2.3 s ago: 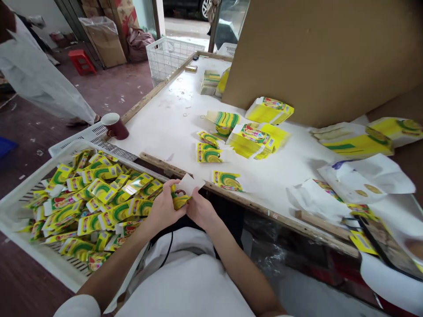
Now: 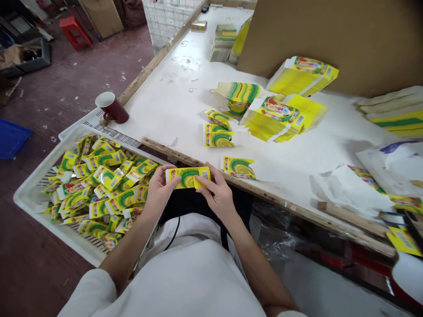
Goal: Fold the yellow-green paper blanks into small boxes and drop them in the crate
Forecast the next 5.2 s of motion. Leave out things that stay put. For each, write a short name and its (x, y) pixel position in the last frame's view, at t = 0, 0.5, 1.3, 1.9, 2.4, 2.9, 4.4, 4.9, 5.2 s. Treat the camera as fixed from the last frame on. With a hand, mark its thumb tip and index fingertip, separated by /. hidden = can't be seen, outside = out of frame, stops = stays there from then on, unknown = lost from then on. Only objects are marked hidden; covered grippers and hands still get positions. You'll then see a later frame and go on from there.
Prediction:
yellow-green paper box: (188, 178) (186, 180) (187, 178) (114, 174) hidden hidden hidden hidden hidden
yellow-green paper box: (217, 137) (217, 137) (217, 137) (218, 137) (193, 173) (197, 186) (190, 177) (153, 168) hidden
left hand: (180, 175)/(174, 167) (181, 177)/(177, 169) (181, 176)/(178, 170) (113, 172)/(101, 169) (197, 185)/(198, 154) (203, 198)/(197, 166) (189, 184)/(189, 167) (156, 176)/(150, 161) (137, 175)/(128, 164)
right hand: (199, 187)/(194, 177) (197, 190)/(190, 184) (193, 188)/(200, 167) (224, 147)/(228, 139) (201, 179)/(193, 182) (197, 170)/(195, 160) (195, 182)/(189, 179) (196, 166)/(200, 144) (227, 144)/(225, 139)

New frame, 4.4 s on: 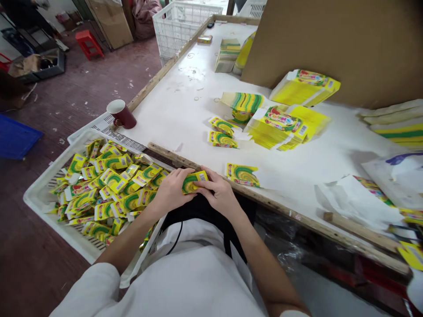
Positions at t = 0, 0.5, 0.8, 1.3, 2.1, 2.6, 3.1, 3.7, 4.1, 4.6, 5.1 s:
yellow-green paper box: (194, 182) (160, 172) hidden hidden hidden hidden hidden hidden hidden hidden hidden
yellow-green paper box: (222, 139) (222, 139) (222, 141) (197, 183) (196, 183) (194, 184) (198, 182) hidden hidden hidden hidden
yellow-green paper box: (223, 126) (223, 126) (223, 126) (223, 126) (223, 126) (223, 126) (223, 126) (222, 136) (192, 192) (198, 197) (194, 187)
left hand: (194, 189)/(194, 172) (162, 180)/(157, 165) (144, 178)/(135, 167) (196, 187)/(200, 162) (197, 192)/(203, 174) (193, 192)/(192, 175) (198, 189)/(198, 172) (159, 184)/(153, 168) (199, 199)/(204, 174) (200, 202)/(202, 181) (194, 196)/(192, 178)
right hand: (200, 187)/(194, 184) (201, 172)/(206, 150) (231, 151)/(230, 146) (209, 185)/(206, 178) (192, 195)/(200, 166) (199, 192)/(192, 182) (199, 189)/(197, 175) (222, 149)/(218, 147) (210, 194)/(214, 177) (201, 182)/(192, 171) (203, 190)/(203, 172)

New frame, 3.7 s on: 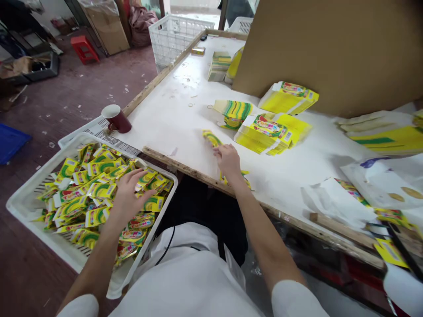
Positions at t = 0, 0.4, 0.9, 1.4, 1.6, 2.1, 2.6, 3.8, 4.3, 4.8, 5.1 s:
yellow-green paper box: (213, 141) (185, 195) (191, 200) (187, 190) (185, 194) (190, 192) hidden hidden hidden hidden hidden
yellow-green paper box: (238, 180) (238, 180) (238, 180) (238, 180) (238, 180) (238, 180) (236, 178) (205, 179) (187, 184) (194, 179) (199, 183)
left hand: (153, 188)/(147, 172) (192, 203)/(197, 178) (194, 206)/(195, 184) (187, 200)/(186, 182) (184, 200)/(183, 184) (189, 199)/(190, 181) (120, 184)/(101, 170) (205, 194)/(202, 172) (175, 173)/(187, 163) (184, 176)/(193, 169) (178, 179)/(186, 163)
right hand: (215, 153)/(210, 151) (203, 197)/(206, 181) (194, 186)/(186, 175) (196, 193)/(196, 176) (194, 199)/(187, 190) (192, 199)/(191, 183) (239, 180)/(247, 179) (214, 188)/(225, 184) (190, 202)/(199, 190) (195, 194)/(198, 183) (214, 190)/(207, 186)

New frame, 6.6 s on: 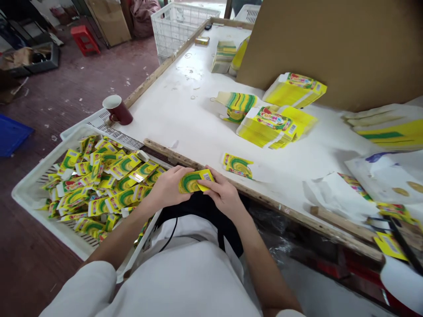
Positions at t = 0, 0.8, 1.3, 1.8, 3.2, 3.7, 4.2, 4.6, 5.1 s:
yellow-green paper box: (238, 166) (239, 165) (222, 160) (195, 170) (202, 179) (199, 182) (190, 179) hidden hidden
white plastic crate of boxes: (98, 190) (98, 190) (98, 190) (98, 190) (98, 190) (98, 190) (98, 190) (98, 190) (97, 205)
left hand: (190, 190)/(194, 173) (127, 173)/(112, 154) (206, 191)/(202, 163) (182, 168)/(191, 163) (196, 190)/(198, 172) (196, 190)/(197, 172) (188, 187)/(190, 171) (109, 191)/(86, 178) (135, 184)/(125, 174)
right hand: (204, 190)/(195, 181) (241, 171)/(245, 163) (223, 175)/(239, 165) (197, 184)/(199, 175) (209, 182)/(209, 164) (206, 190)/(200, 183) (196, 192)/(208, 163) (192, 190)/(190, 179) (160, 187)/(161, 166)

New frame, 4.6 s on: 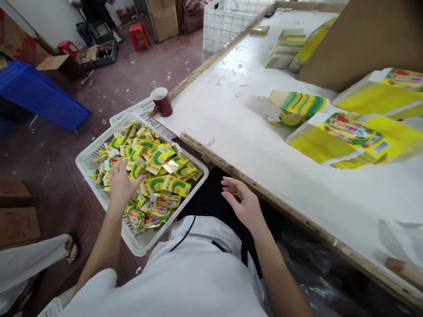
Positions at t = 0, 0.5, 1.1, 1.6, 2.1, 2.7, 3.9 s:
white plastic crate of boxes: (142, 180) (135, 183) (142, 180) (141, 179) (141, 178) (143, 174) (131, 170)
left hand: (144, 173)/(128, 158) (164, 172)/(158, 161) (134, 153)/(121, 148) (120, 141)/(111, 135) (134, 161)/(139, 153) (112, 209)/(108, 210) (102, 195)/(95, 196)
right hand: (223, 191)/(223, 179) (187, 180)/(192, 160) (180, 172)/(180, 155) (183, 169)/(180, 154) (166, 165)/(162, 153) (197, 164)/(195, 157) (179, 160)/(177, 159)

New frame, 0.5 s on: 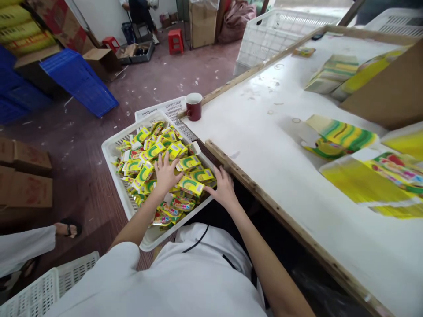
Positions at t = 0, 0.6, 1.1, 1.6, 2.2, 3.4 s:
white plastic crate of boxes: (159, 178) (163, 175) (161, 175) (159, 173) (161, 170) (150, 163)
left hand: (183, 172)/(179, 160) (157, 149)/(146, 141) (146, 134)/(139, 127) (157, 156)/(162, 149) (125, 196)/(121, 196) (119, 180)/(113, 180)
right hand: (205, 186)/(213, 167) (198, 176)/(201, 159) (201, 174)/(202, 159) (186, 166)/(185, 153) (218, 172)/(215, 164) (199, 164)/(197, 162)

